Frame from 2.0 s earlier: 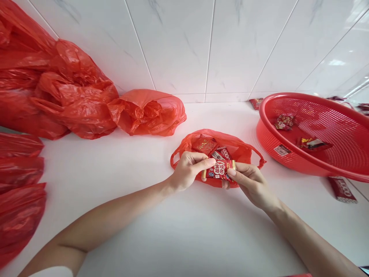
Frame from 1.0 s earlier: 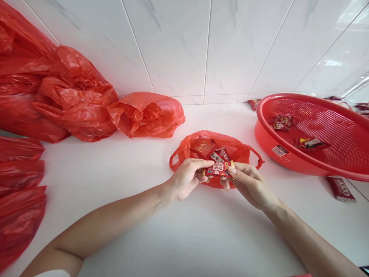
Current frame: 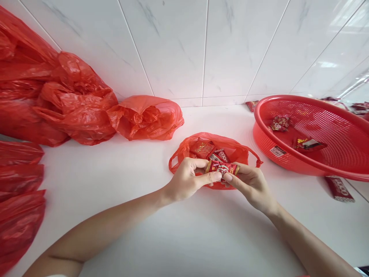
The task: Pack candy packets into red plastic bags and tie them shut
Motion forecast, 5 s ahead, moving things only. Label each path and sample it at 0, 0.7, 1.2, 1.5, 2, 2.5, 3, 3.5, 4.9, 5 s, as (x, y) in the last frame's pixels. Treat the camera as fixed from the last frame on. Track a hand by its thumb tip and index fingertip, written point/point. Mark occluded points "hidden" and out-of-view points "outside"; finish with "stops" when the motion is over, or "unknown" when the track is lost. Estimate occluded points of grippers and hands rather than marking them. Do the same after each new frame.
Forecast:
left hand: (224, 173)/(224, 180) (227, 176)/(226, 181) (227, 176)/(226, 178) (227, 174)/(229, 178) (225, 169)/(228, 173) (223, 169)/(222, 176) (218, 159)/(218, 171) (224, 171)/(226, 176) (220, 163)/(209, 176) (220, 164)/(210, 177)
right hand: (224, 175)/(219, 178) (221, 179)/(222, 187) (220, 180)/(224, 188) (219, 181)/(224, 189) (220, 179)/(224, 186) (221, 178)/(224, 186) (229, 168)/(233, 185) (228, 168)/(228, 178) (230, 165)/(234, 178) (231, 164)/(235, 178)

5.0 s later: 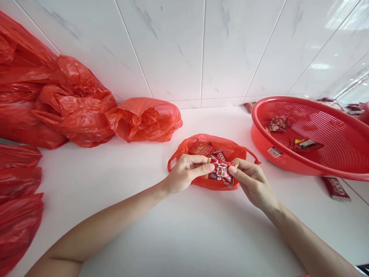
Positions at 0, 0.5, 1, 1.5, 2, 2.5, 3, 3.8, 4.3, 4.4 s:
red and gold candy packet: (221, 170) (212, 168) (212, 168) (211, 170) hidden hidden hidden hidden hidden hidden
red plastic bag: (212, 154) (212, 154) (212, 162) (211, 163) (211, 167) hidden hidden (214, 150) (226, 153) (229, 151)
left hand: (218, 165)/(209, 179) (195, 153)/(197, 151) (185, 167)/(186, 156) (178, 139)/(184, 130) (152, 98)/(151, 89) unknown
right hand: (229, 166)/(234, 179) (230, 161)/(225, 157) (237, 160)/(243, 141) (247, 151)/(248, 141) (304, 108)/(315, 99) unknown

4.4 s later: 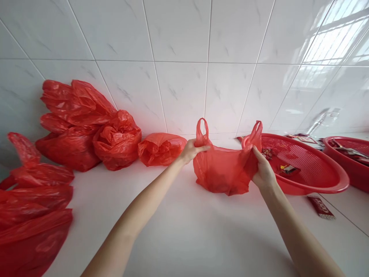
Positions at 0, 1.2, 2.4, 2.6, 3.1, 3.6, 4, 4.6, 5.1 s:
red plastic bag: (226, 168) (224, 174) (224, 195) (223, 195) (224, 194) (225, 192) (218, 187) (214, 182) (224, 192)
left hand: (213, 146)/(207, 145) (202, 136)/(198, 144) (236, 168)/(224, 174) (231, 172)/(223, 180) (236, 160)/(230, 172) (228, 158)/(226, 163) (201, 161)/(199, 159) (231, 167)/(228, 157) (238, 156)/(234, 157)
right hand: (251, 144)/(247, 147) (258, 145)/(255, 153) (236, 168)/(232, 165) (234, 170)/(230, 158) (231, 165)/(233, 154) (240, 165)/(234, 168) (246, 172)/(243, 181) (242, 162)/(237, 160) (218, 175)/(211, 172)

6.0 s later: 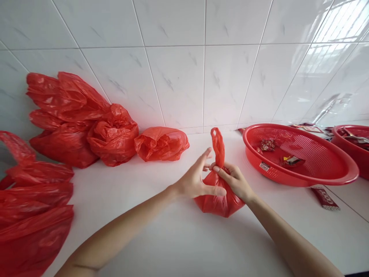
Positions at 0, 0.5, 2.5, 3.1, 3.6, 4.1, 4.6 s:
bundle of crumpled red plastic bags: (161, 144) (161, 144) (161, 144) (161, 144) (161, 144) (163, 142) (171, 138)
left hand: (224, 192)/(212, 146) (223, 189)/(225, 167) unknown
right hand: (214, 166)/(210, 172) (213, 168)/(210, 173) (227, 183)/(224, 180) (226, 181)/(223, 185) (222, 186)/(219, 191) (223, 187)/(219, 191) (219, 190)/(210, 179)

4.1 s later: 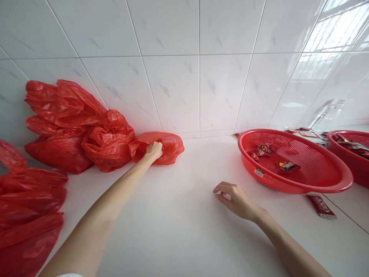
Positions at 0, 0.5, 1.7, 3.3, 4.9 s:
bundle of crumpled red plastic bags: (158, 148) (165, 145) (164, 152) stops
red plastic bag: hidden hidden (222, 166) (214, 180) (217, 186)
left hand: (163, 150)/(161, 146) (164, 122)/(163, 128) (194, 162)/(188, 168) (205, 179)/(203, 183) (204, 189)/(209, 187)
right hand: (217, 195)/(213, 199) (213, 197)/(204, 186) (240, 165)/(235, 172) (225, 188)/(221, 188) (228, 187)/(234, 193)

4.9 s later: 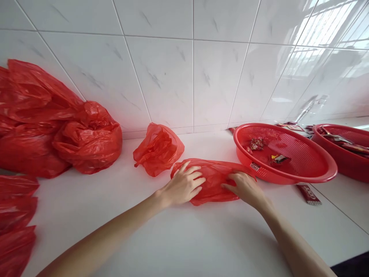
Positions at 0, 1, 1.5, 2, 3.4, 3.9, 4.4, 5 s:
handful of candy packets: (270, 154) (259, 147) (255, 145) (252, 147) (252, 149) (251, 148) (257, 149) (263, 131)

